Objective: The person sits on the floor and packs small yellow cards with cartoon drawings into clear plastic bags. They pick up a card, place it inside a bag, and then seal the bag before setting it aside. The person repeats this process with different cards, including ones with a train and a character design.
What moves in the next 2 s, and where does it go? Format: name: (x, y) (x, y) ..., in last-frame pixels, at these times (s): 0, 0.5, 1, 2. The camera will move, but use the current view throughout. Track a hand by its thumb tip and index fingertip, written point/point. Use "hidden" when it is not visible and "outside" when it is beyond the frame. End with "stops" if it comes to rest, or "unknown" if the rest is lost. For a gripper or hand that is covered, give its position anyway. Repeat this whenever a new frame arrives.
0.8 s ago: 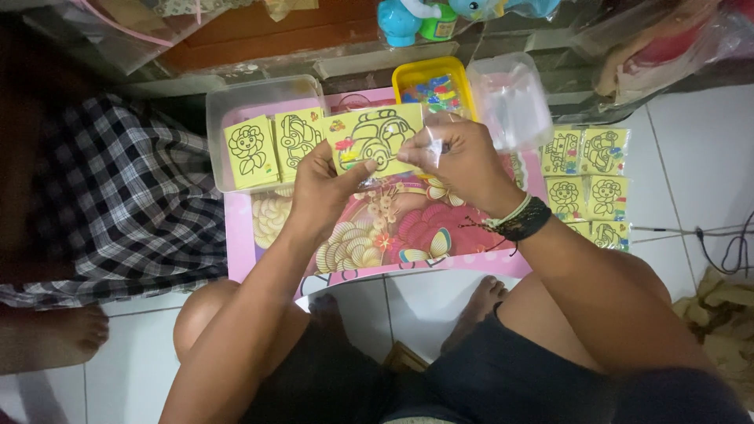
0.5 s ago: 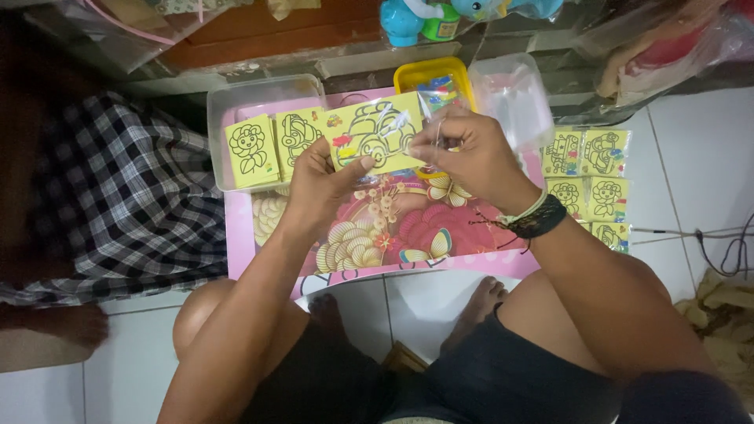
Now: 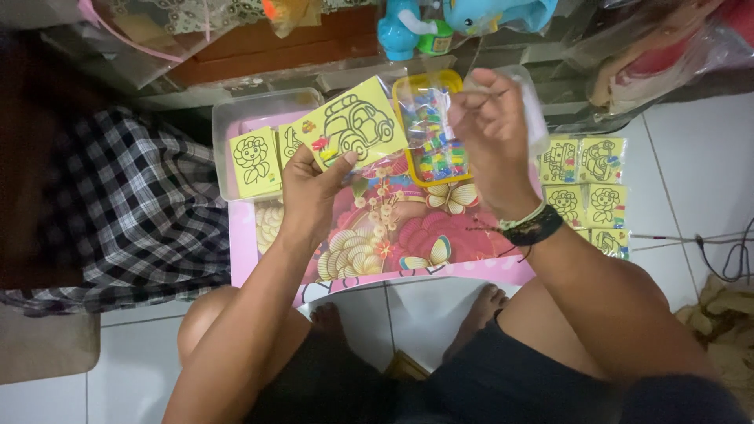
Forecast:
yellow car card in clear plastic bag: (352, 126) (374, 129) (363, 126) (388, 190)
left hand: (354, 157)/(322, 174) (363, 164)/(349, 155) (355, 158)/(341, 151) (375, 167)/(372, 153)
right hand: (447, 119)/(466, 81) (438, 113)/(422, 119) (436, 122)/(432, 135) (396, 163)/(392, 166)

